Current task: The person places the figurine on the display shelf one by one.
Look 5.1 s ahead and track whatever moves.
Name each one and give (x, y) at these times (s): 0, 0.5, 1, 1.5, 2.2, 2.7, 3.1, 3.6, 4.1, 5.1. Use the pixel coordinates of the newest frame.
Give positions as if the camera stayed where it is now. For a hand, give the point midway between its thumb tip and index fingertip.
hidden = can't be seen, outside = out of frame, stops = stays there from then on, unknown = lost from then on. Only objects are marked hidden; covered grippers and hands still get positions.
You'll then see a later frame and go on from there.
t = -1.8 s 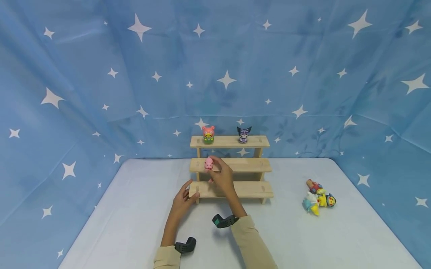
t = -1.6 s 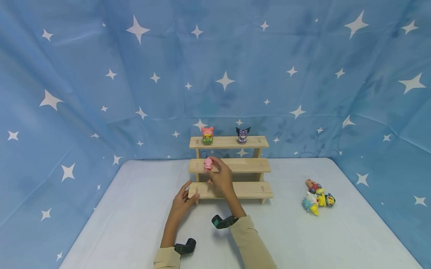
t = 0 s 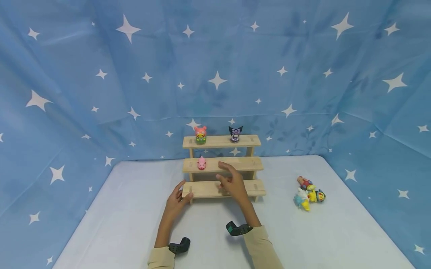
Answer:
right hand: (221, 170) (234, 171) (238, 170) (242, 170) (293, 166) (307, 180) (307, 192) (311, 196) (311, 197) (303, 196)

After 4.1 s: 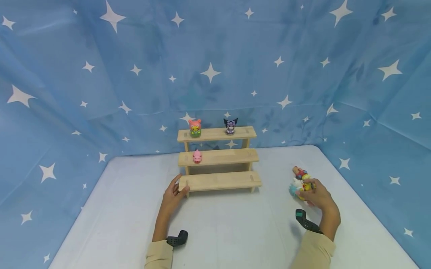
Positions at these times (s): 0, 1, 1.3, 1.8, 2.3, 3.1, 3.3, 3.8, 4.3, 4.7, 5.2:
white-hooded yellow Pikachu figurine: (296, 188) (294, 189) (291, 191) (290, 191) (290, 182) (272, 163) (269, 159) (259, 157) (250, 154) (245, 152) (239, 151)
right hand: (306, 188) (298, 188) (296, 188) (294, 187) (294, 180) (277, 160) (273, 156) (264, 154) (254, 152) (247, 153) (243, 152)

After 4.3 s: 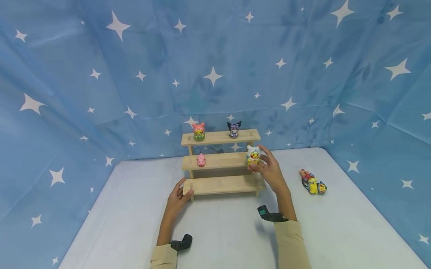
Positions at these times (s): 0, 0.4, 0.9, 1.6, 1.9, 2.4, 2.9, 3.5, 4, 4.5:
white-hooded yellow Pikachu figurine: (253, 156) (248, 155) (243, 154) (236, 155) stops
right hand: (258, 154) (250, 156) (247, 155) (242, 155) (242, 155) (237, 157) (239, 155) stops

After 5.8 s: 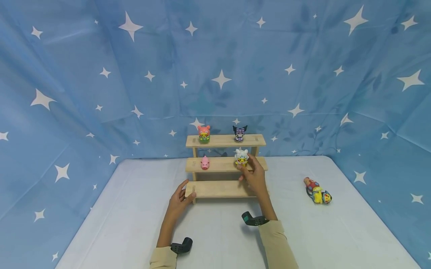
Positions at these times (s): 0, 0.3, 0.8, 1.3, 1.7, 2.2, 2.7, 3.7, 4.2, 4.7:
right hand: (244, 160) (245, 160) (247, 161) (252, 161) (260, 163) (284, 165) (319, 177) (322, 190) (321, 189) (317, 187)

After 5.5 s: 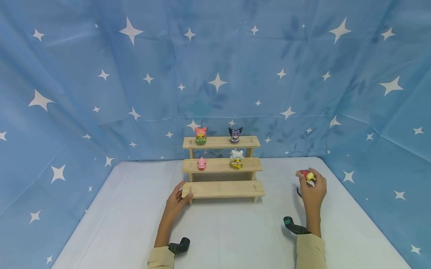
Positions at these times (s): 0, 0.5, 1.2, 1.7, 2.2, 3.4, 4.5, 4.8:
green alien figurine in red outfit: (306, 176) (301, 173) (299, 172) (293, 170) (272, 164) (226, 175) (207, 183) (204, 184)
right hand: (310, 172) (307, 169) (312, 169) (298, 164) (274, 162) (229, 176) (209, 185) (205, 187)

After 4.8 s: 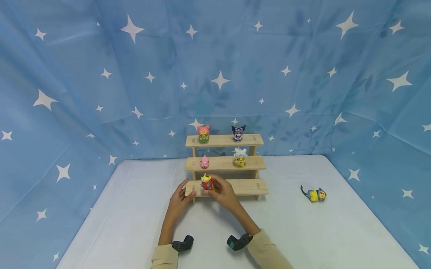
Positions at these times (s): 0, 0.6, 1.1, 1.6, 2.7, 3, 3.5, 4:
right hand: (208, 185) (206, 185) (207, 184) (208, 184) (206, 184) (206, 184) (210, 186) (228, 191)

